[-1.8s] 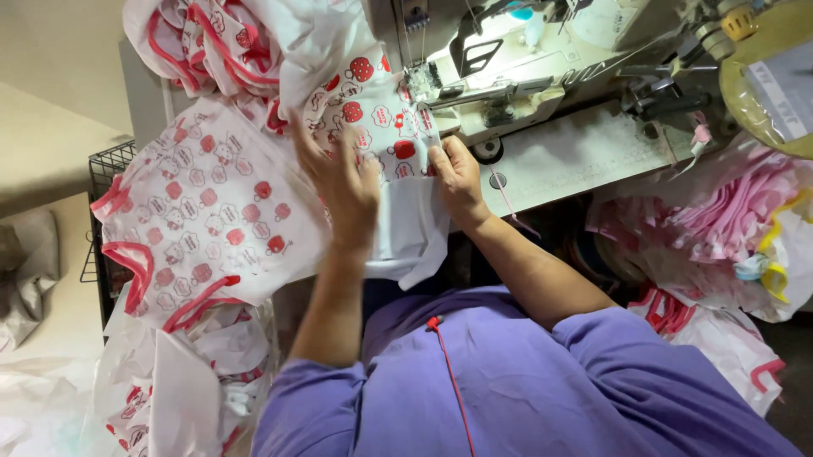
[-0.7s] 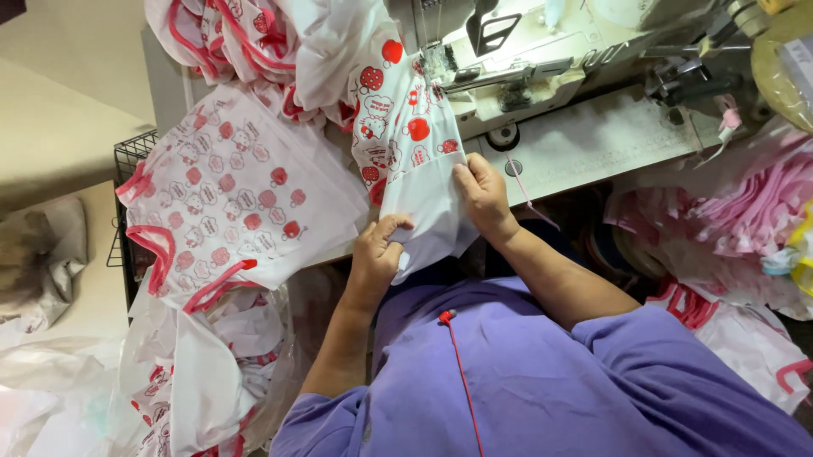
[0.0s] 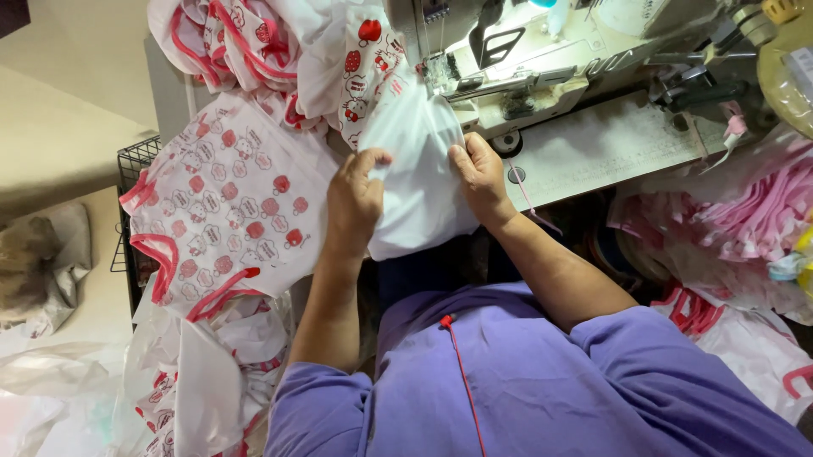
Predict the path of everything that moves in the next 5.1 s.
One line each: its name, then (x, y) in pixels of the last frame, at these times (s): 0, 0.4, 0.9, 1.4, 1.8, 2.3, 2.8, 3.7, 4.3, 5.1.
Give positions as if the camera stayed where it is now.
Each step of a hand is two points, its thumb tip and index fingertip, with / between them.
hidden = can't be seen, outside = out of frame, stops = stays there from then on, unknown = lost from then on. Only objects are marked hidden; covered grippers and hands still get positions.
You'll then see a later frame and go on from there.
white shirt with red print and trim: (400, 140) (386, 108) (368, 80) (359, 76) (305, 62) (314, 56) stops
white shirt with red print and trim: (231, 203) (231, 203) (231, 203) (231, 203) (231, 203) (193, 221) (169, 239) (405, 235) (416, 231) (418, 233)
left hand: (369, 186)/(389, 163) (348, 129)/(363, 109) (446, 151)/(450, 118) (350, 117)/(350, 96) (291, 75)/(275, 45) (318, 224)/(310, 221) (249, 259)/(237, 248) (412, 133)/(420, 116) (414, 118)/(438, 116) (429, 132)/(432, 102)
right hand: (455, 146)/(454, 156) (453, 142)/(453, 154) (452, 138)/(464, 160) (464, 155)/(464, 171) (450, 184)/(449, 188) (414, 190)/(412, 188) (289, 219)/(280, 213) (450, 147)/(456, 133) (457, 145)/(454, 145) (452, 128)/(455, 118)

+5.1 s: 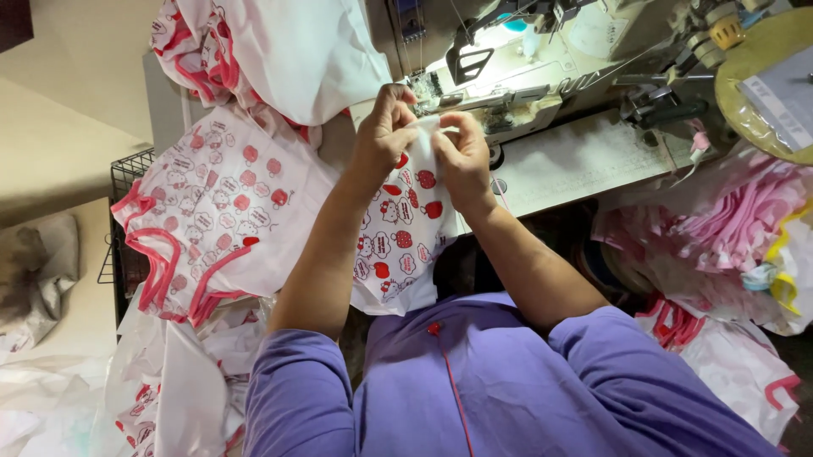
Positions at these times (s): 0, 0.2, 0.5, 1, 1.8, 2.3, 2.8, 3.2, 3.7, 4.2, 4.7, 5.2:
white shirt with red print and trim: (396, 222) (398, 223) (404, 224) (371, 213) (395, 179) (393, 158) (392, 163) (391, 148) (383, 130) (365, 109) (350, 104) (346, 88)
white shirt with red print and trim: (216, 206) (216, 206) (216, 206) (216, 206) (216, 206) (216, 206) (216, 206) (216, 206) (216, 206) (216, 206) (216, 206) (197, 209)
left hand: (412, 137)/(415, 109) (411, 128)/(420, 121) (406, 122)/(423, 120) (440, 155)/(420, 116) (401, 115)/(387, 75) (390, 122)/(384, 91) (386, 230)/(394, 218) (373, 188)/(383, 164) (344, 114)/(350, 100) (429, 154)/(427, 127) (376, 156)/(376, 132) (292, 192)/(283, 188)
right hand: (435, 135)/(437, 125) (445, 145)/(446, 139) (440, 148)/(433, 162) (443, 155)/(434, 169) (432, 158)/(437, 172) (433, 152)/(439, 168) (435, 152)/(434, 167) (434, 154)/(434, 167) (431, 154)/(437, 170) (434, 148)/(445, 172) (414, 170)/(416, 181) (303, 164)/(295, 153)

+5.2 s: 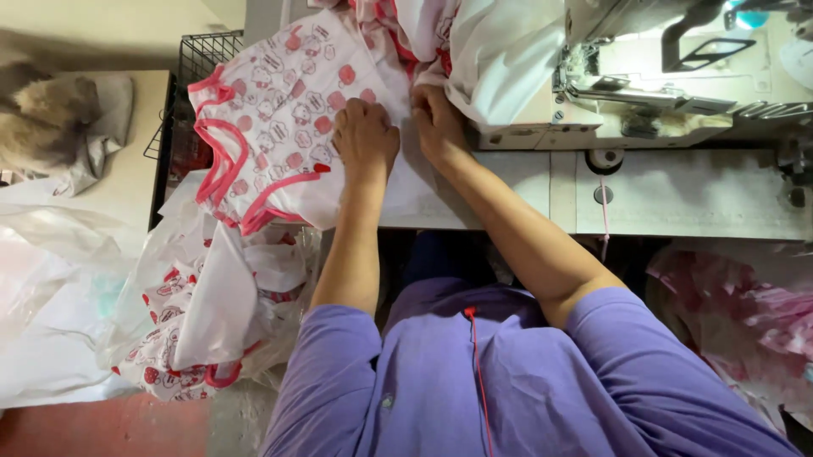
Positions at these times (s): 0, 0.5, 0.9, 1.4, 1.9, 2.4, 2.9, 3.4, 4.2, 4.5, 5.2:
white shirt with red print and trim: (292, 121) (292, 116) (480, 246) (543, 218) (545, 217) (530, 192) (545, 194) (567, 212) (575, 174) (573, 139) (578, 121)
left hand: (389, 132)/(381, 125) (324, 179)/(316, 156) (373, 188)/(376, 185) (561, 118)/(576, 85) (569, 106)/(586, 109) (585, 137)/(587, 84) (479, 208)/(490, 191) (477, 225)/(492, 201) (478, 157)/(503, 128) (474, 95)/(496, 71) (568, 114)/(570, 65)
right hand: (417, 107)/(413, 91) (384, 138)/(397, 139) (583, 164)/(594, 171) (589, 146)/(609, 121) (581, 147)/(569, 161) (583, 141)/(569, 151) (578, 164)/(583, 152) (589, 168)/(598, 160) (574, 159)/(566, 168) (573, 145)/(568, 153) (577, 142)/(573, 158)

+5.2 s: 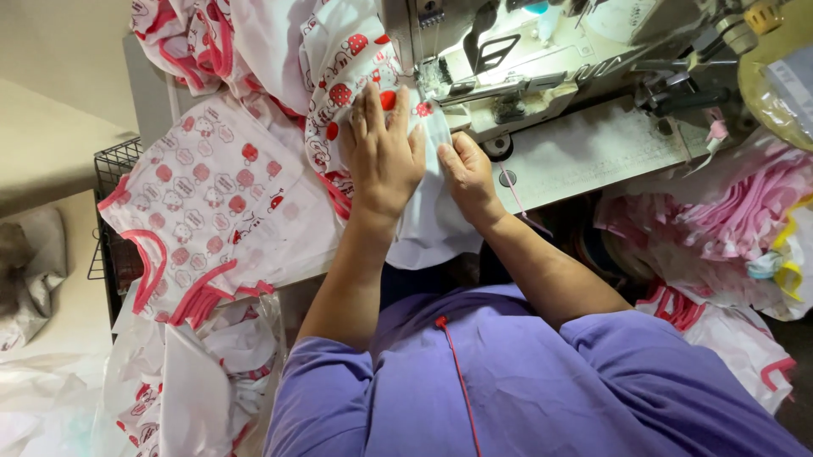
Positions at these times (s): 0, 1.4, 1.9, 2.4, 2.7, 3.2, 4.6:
white shirt with red print and trim: (387, 140) (369, 93) (363, 98) (316, 75) (270, 53) stops
white shirt with red print and trim: (210, 203) (210, 203) (210, 203) (210, 203) (193, 217) (194, 212) (399, 239)
left hand: (417, 126)/(401, 86) (437, 149)/(443, 121) (340, 97)/(340, 91) unknown
right hand: (440, 145)/(443, 159) (444, 142)/(441, 157) (443, 184)/(441, 189) (428, 189)/(428, 193) (352, 199)/(338, 182) (287, 222)/(315, 218) (438, 161)/(432, 176)

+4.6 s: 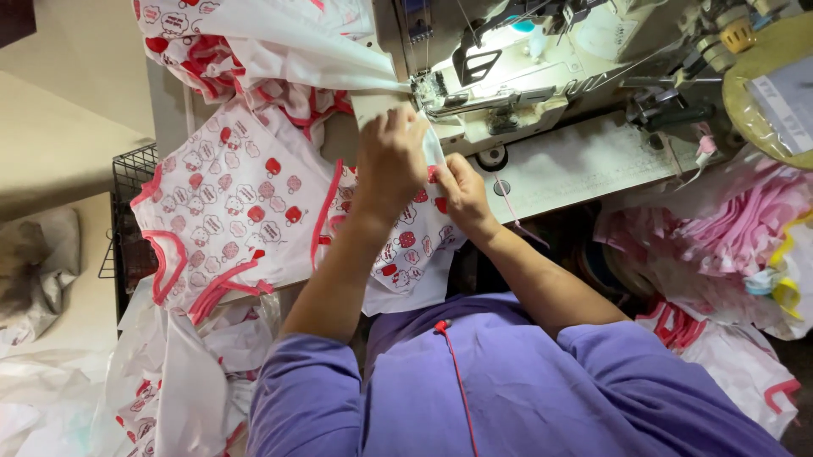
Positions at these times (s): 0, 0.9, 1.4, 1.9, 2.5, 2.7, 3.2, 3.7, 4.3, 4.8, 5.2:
white shirt with red print and trim: (400, 235) (397, 198) (402, 178) (392, 160) (387, 152) (390, 142) (377, 119) (366, 101) (347, 112) (343, 93) (343, 93)
white shirt with red print and trim: (229, 206) (229, 206) (229, 206) (229, 206) (229, 206) (229, 206) (229, 206) (229, 206) (229, 206) (202, 211) (191, 208)
left hand: (421, 131)/(424, 128) (416, 139)/(408, 111) (380, 78)/(372, 44) (398, 238)/(405, 234) (377, 186)/(394, 173) (363, 158)/(379, 145) (341, 91)/(358, 87) (439, 158)/(440, 131) (336, 148)/(332, 127) (314, 210)/(311, 212) (270, 234)/(251, 216)
right hand: (441, 164)/(434, 177) (438, 155)/(434, 163) (436, 154)/(442, 168) (439, 156)/(437, 170) (441, 150)/(438, 162) (441, 150)/(440, 163) (438, 153)/(443, 168) (440, 147)/(452, 172) (422, 185)/(417, 191) (340, 206)/(331, 193) (279, 204)/(285, 206)

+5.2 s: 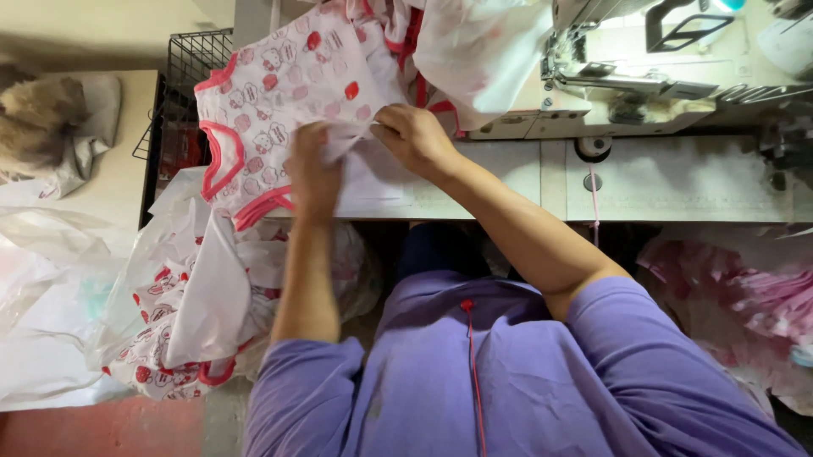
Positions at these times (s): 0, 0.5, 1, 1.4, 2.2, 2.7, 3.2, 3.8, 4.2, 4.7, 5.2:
white shirt with red print and trim: (299, 108) (481, 217) (542, 180) (533, 184) (547, 156) (529, 143) (526, 112) (526, 109) (533, 111) (542, 118) (537, 105)
left hand: (346, 161)/(333, 135) (389, 158)/(400, 153) (546, 97)/(569, 85) (565, 87)/(568, 92) (519, 161)/(528, 138) (448, 130)/(470, 115) (465, 89)/(476, 63) (478, 209)/(489, 198) (483, 187)/(524, 157) (483, 197)/(486, 178) (478, 183)/(507, 148)
right hand: (377, 131)/(382, 135) (566, 155)/(569, 138) (584, 128)/(592, 121) (559, 131)/(546, 144) (565, 121)/(556, 132) (559, 125)/(550, 138) (562, 118)/(551, 132) (555, 125)/(548, 136) (564, 124)/(558, 134) (575, 158)/(591, 144) (561, 136)/(555, 143)

